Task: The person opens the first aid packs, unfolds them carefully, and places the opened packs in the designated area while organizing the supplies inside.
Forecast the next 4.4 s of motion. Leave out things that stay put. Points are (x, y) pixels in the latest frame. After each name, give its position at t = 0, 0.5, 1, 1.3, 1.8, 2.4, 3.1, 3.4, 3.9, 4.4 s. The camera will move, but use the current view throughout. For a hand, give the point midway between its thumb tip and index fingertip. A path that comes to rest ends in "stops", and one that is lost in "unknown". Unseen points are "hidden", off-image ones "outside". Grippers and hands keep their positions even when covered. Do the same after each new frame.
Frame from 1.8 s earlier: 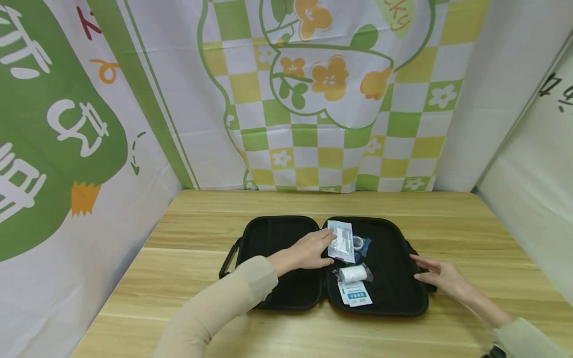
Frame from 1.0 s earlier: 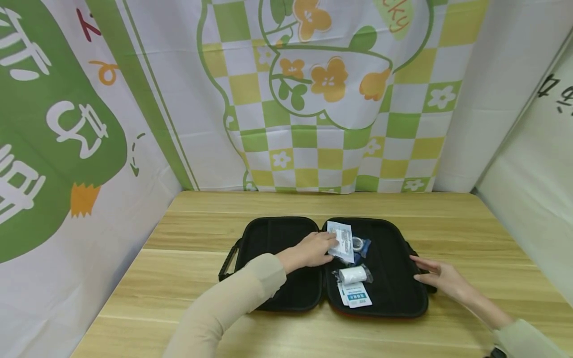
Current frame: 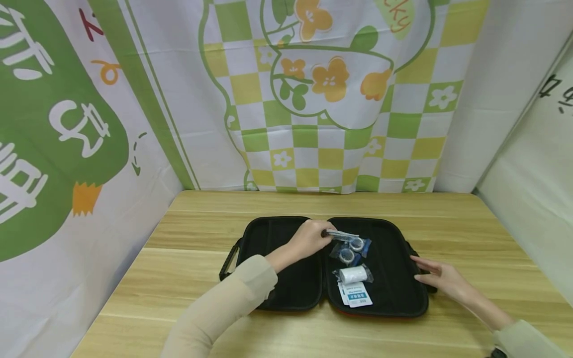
teal and white flat packet: (341, 235) (331, 237) (308, 238) (291, 236) (267, 230) (253, 229) (253, 235) (254, 238) (260, 239) (263, 239)
left hand: (337, 235) (328, 231) (308, 227) (289, 223) (263, 218) (248, 218) (249, 223) (252, 226) (258, 227) (259, 229)

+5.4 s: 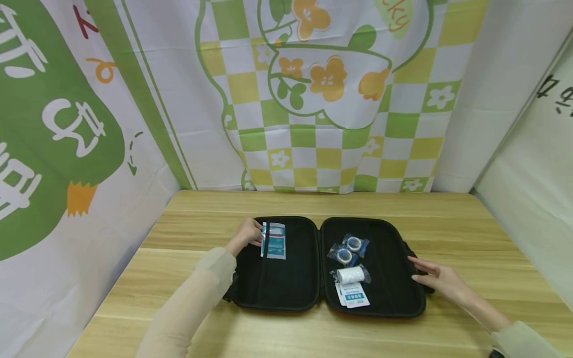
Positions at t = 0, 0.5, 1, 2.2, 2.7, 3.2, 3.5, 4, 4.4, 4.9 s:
left hand: (267, 233) (271, 232) (272, 233) (317, 240) (347, 260) (357, 272) (357, 276) (357, 276) (356, 273) (354, 265)

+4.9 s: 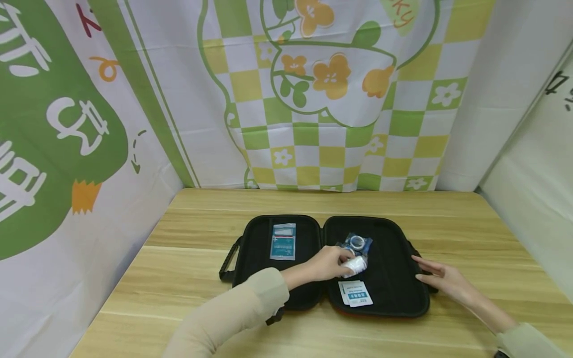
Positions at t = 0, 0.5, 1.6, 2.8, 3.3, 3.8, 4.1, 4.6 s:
wrapped white gauze roll: (354, 266) (342, 257) (303, 248) (255, 258) (254, 265) (257, 271) (259, 273) (263, 277)
left hand: (357, 265) (345, 253) (305, 245) (257, 252) (258, 258) (258, 265) (261, 267) (264, 273)

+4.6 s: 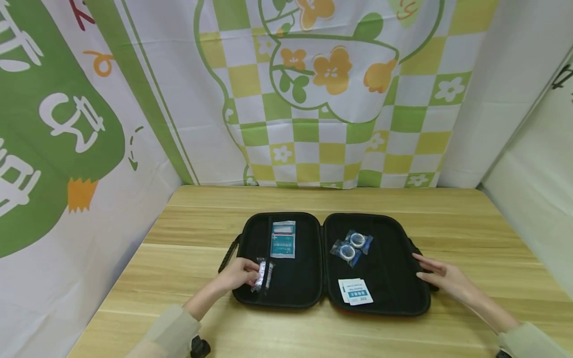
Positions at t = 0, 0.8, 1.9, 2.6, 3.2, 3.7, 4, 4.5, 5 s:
wrapped white gauze roll: (262, 275) (277, 277) stops
tape roll in blue wrapper: (357, 240) (357, 240) (357, 240) (357, 240) (357, 240) (357, 240) (357, 241) (359, 238) (367, 229)
left hand: (264, 272) (271, 273) (265, 266) (251, 251) (244, 246) stops
right hand: (418, 260) (418, 260) (416, 263) (398, 240) (371, 235) (362, 236) (360, 239) (361, 237) (371, 228)

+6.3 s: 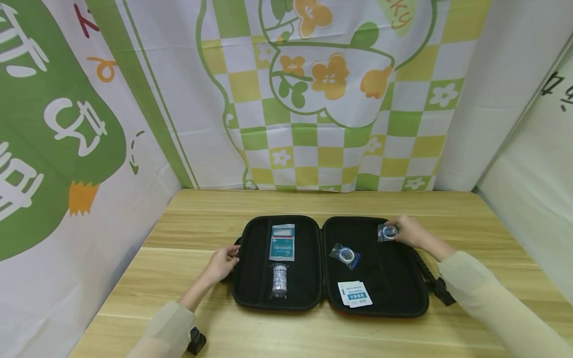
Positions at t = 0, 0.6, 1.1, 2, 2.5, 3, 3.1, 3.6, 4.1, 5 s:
tape roll in blue wrapper: (389, 231) (383, 234) (377, 236) (373, 236) (367, 236) (363, 235) stops
right hand: (392, 230) (385, 232) (381, 234) (382, 234) (377, 234) (372, 231) (372, 231) (375, 231) (371, 232) (369, 233)

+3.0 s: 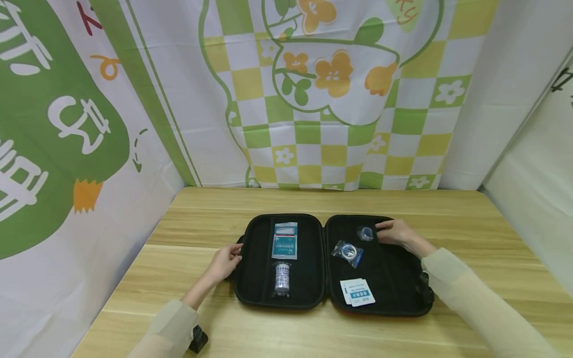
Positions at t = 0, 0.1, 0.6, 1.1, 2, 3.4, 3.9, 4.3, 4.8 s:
right hand: (375, 230) (375, 230) (378, 230) (374, 231) (372, 232) (367, 231) (355, 244) (351, 251) (349, 254)

